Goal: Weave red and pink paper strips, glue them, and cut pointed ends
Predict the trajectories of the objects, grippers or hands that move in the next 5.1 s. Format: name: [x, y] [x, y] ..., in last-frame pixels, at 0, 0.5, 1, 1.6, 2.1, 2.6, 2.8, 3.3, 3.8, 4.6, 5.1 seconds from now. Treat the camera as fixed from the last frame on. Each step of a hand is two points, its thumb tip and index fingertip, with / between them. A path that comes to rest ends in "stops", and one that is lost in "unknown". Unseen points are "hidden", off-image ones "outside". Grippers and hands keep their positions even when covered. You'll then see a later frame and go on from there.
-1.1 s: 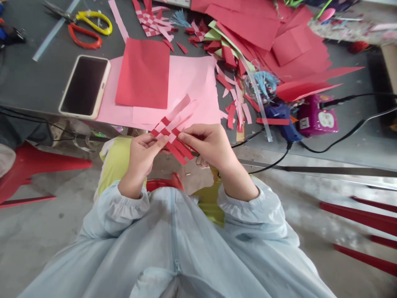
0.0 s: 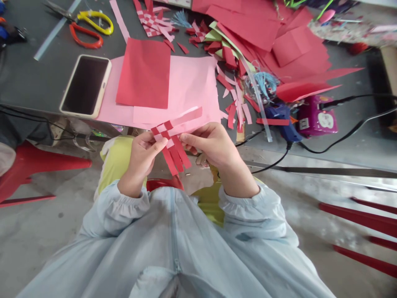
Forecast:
red and pink woven paper strips: [169, 134] [166, 134] [164, 134] [167, 135] [167, 134] [171, 139] [173, 138] [178, 142] [178, 140] [177, 140] [175, 138]
left hand: [168, 137]/[168, 137] [177, 143]/[178, 140] [175, 142]/[176, 140] [177, 147]/[180, 147] [175, 143]/[178, 147] [180, 150]/[182, 151] [182, 150]/[183, 153] [187, 155]/[185, 159] [184, 153]/[184, 155] [183, 152]/[181, 155] [179, 148]/[179, 152]
right hand: [177, 136]/[183, 145] [174, 135]/[177, 140] [173, 132]/[177, 141] [170, 135]/[179, 144] [170, 134]/[176, 145] [193, 127]/[193, 117] [190, 132]/[191, 124] [188, 133]/[187, 138] [188, 131]/[191, 139] [185, 137]/[194, 141] [196, 124]/[200, 123]

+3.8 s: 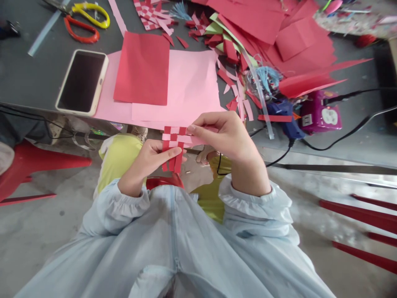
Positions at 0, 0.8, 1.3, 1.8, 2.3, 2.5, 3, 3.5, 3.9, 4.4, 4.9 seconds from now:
red and pink woven paper strips: [177, 138] [176, 138] [173, 136] [159, 129] [162, 129] [162, 128] [162, 128] [161, 128] [166, 137] [171, 142] [170, 143]
left hand: [183, 151]/[184, 153] [182, 150]/[181, 153] [178, 146]/[178, 150] [168, 137]/[172, 140] [169, 138]/[173, 140] [169, 138]/[175, 140] [169, 138]/[174, 140] [170, 135]/[167, 131] [162, 132]/[160, 129] [169, 139]/[165, 139] [166, 142]/[166, 141]
right hand: [187, 129]/[191, 137] [184, 134]/[194, 139] [195, 121]/[200, 120] [174, 137]/[176, 143] [173, 127]/[181, 141] [173, 125]/[177, 140] [168, 129]/[171, 142] [166, 129]/[172, 145] [173, 136]/[179, 149] [170, 137]/[173, 139] [168, 147]/[166, 148]

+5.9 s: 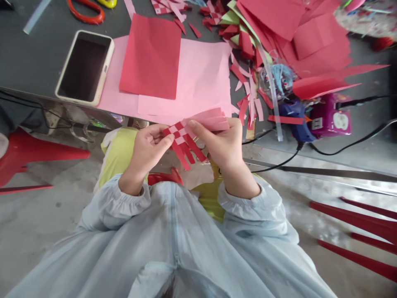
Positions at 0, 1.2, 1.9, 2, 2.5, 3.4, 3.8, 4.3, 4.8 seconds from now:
red and pink woven paper strips: [181, 135] [181, 131] [177, 126] [177, 125] [177, 131] [179, 132] [179, 132] [176, 132] [175, 133]
right hand: [186, 122]/[192, 135] [183, 127]/[185, 133] [174, 149]/[186, 146] [175, 149]/[186, 149] [179, 152]/[188, 156] [180, 152]/[193, 155] [181, 144]/[195, 152] [183, 140]/[191, 151] [185, 129]/[194, 139]

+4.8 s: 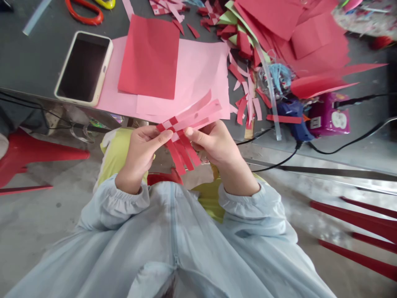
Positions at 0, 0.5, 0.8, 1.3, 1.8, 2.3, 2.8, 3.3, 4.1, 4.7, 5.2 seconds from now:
red and pink woven paper strips: [173, 132] [174, 130] [172, 130] [172, 129] [178, 123] [179, 121] [177, 127] [178, 145] [186, 130] [179, 113] [173, 121]
left hand: [174, 131]/[171, 134] [184, 143]/[182, 140] [183, 138]/[182, 139] [182, 136]/[180, 136] [181, 134]/[181, 137] [182, 137]/[183, 138] [181, 137]/[180, 139] [160, 149]/[166, 153] [182, 131]/[171, 128] [166, 101]/[167, 113] [168, 122]/[159, 120]
right hand: [183, 128]/[192, 138] [184, 119]/[193, 135] [180, 119]/[193, 138] [182, 120]/[191, 136] [192, 114]/[201, 131] [193, 112]/[201, 131] [192, 116]/[197, 126] [209, 167]/[205, 163] [227, 127]/[197, 114] [197, 113]/[192, 121] [187, 130]/[189, 129]

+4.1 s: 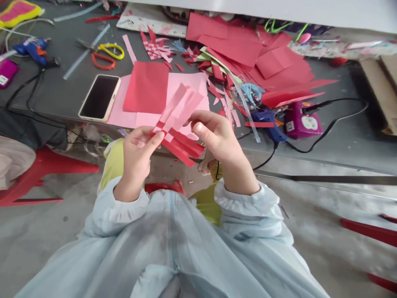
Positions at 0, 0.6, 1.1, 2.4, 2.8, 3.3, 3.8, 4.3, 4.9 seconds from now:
red and pink woven paper strips: [168, 133] [166, 123] [162, 129] [161, 142] [163, 141] [167, 148] [167, 149] [163, 143] [157, 134]
left hand: [165, 134]/[159, 133] [154, 114]/[157, 123] [158, 130]/[152, 129] [174, 150]/[164, 139] [176, 147]/[166, 134] [162, 128]/[156, 136] [157, 124]/[153, 130] [170, 137]/[160, 137] [160, 129]/[155, 126]
right hand: [188, 127]/[179, 123] [179, 122]/[178, 129] [174, 135]/[176, 135] [176, 148]/[182, 147] [178, 146]/[182, 147] [180, 149]/[184, 149] [181, 150]/[187, 150] [176, 140]/[180, 142] [180, 137]/[179, 136]

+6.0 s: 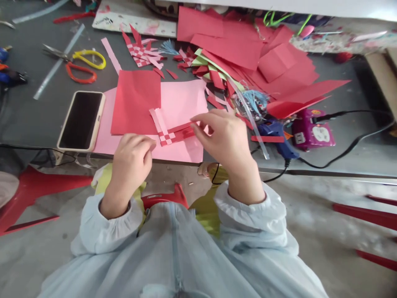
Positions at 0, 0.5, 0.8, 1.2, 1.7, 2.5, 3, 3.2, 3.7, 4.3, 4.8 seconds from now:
left hand: [145, 148]/[157, 147] [151, 152]/[166, 131] [149, 151]/[163, 128] [149, 151]/[165, 142] [151, 149]/[165, 146] [151, 151]/[168, 148] [152, 149]/[169, 150] [151, 150]/[170, 148] [155, 152]/[171, 149] [148, 155]/[163, 154] [161, 160]/[172, 161]
right hand: [195, 125]/[190, 123] [195, 124]/[198, 121] [194, 132]/[193, 123] [192, 132]/[193, 123] [208, 129]/[201, 119] [202, 128]/[200, 140] [202, 128]/[203, 141] [202, 128]/[201, 142] [188, 135]/[181, 139] [179, 140]/[177, 140] [185, 138]/[180, 141]

